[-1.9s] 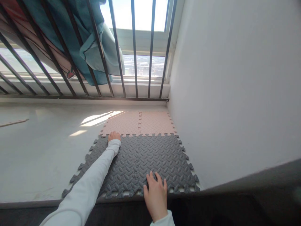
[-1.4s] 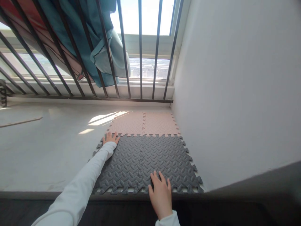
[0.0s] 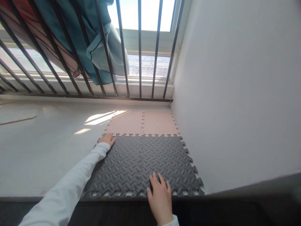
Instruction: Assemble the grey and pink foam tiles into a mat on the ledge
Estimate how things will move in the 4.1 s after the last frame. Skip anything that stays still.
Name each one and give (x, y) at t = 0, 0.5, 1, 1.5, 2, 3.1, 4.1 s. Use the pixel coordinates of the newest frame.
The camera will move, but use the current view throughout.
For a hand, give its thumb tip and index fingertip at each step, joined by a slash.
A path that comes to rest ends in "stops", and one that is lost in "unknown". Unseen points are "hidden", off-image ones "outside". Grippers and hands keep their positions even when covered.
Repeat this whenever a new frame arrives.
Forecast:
left hand: (114, 137)/(112, 134) (120, 149)/(111, 137) (119, 154)/(113, 139) stops
right hand: (151, 188)/(149, 176) (150, 186)/(149, 175) (141, 141)/(143, 133) (137, 130)/(141, 125) (138, 126)/(141, 124) (137, 120)/(143, 115) unknown

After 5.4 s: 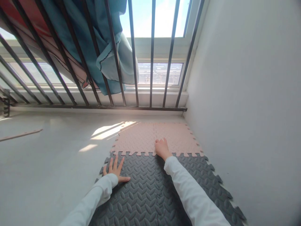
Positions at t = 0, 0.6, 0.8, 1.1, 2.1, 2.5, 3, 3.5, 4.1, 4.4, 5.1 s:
right hand: (157, 146)/(155, 147) (155, 152)/(150, 147) (150, 160)/(146, 154) (145, 160)/(141, 154) (140, 165)/(136, 153) (135, 164)/(130, 155) (135, 165)/(131, 154) (134, 168)/(127, 153) (136, 162)/(132, 148) (156, 161)/(155, 151) (169, 161)/(168, 154)

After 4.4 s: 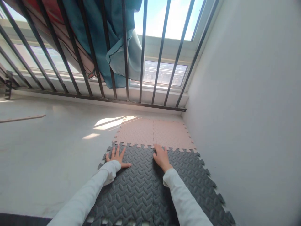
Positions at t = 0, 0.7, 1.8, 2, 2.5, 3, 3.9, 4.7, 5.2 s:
grey foam tile: (126, 179) (126, 179) (126, 179) (126, 179) (126, 179) (123, 189) (119, 207) (112, 212) outside
grey foam tile: (185, 183) (185, 183) (185, 183) (185, 183) (185, 183) (184, 181) (189, 188) (186, 196) (186, 196)
pink foam tile: (136, 132) (136, 132) (136, 132) (136, 132) (136, 132) (136, 132) (136, 152) (140, 208) hidden
pink foam tile: (172, 134) (172, 134) (172, 134) (172, 134) (172, 134) (172, 134) (176, 140) (177, 145) (178, 150)
right hand: (154, 153)/(153, 145) (165, 154)/(165, 149) (186, 152)/(189, 147) (179, 162)/(182, 153) (168, 216)/(170, 196) (173, 225)/(171, 209) outside/(175, 224) outside/(175, 217) outside/(174, 214)

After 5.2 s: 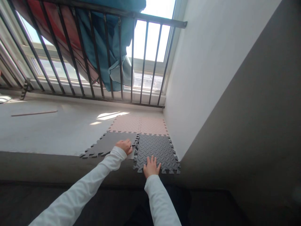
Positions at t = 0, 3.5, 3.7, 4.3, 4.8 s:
grey foam tile: (113, 144) (45, 101) (100, 129) (107, 143) (106, 142)
left hand: (131, 146)/(129, 146) (34, 107)/(26, 96) (102, 148)/(102, 150) (117, 162)/(117, 162) (119, 160)/(119, 159)
right hand: (145, 165)/(147, 157) (127, 161)/(128, 155) (145, 157)/(145, 152) (157, 155)/(155, 152) (160, 162)/(158, 159)

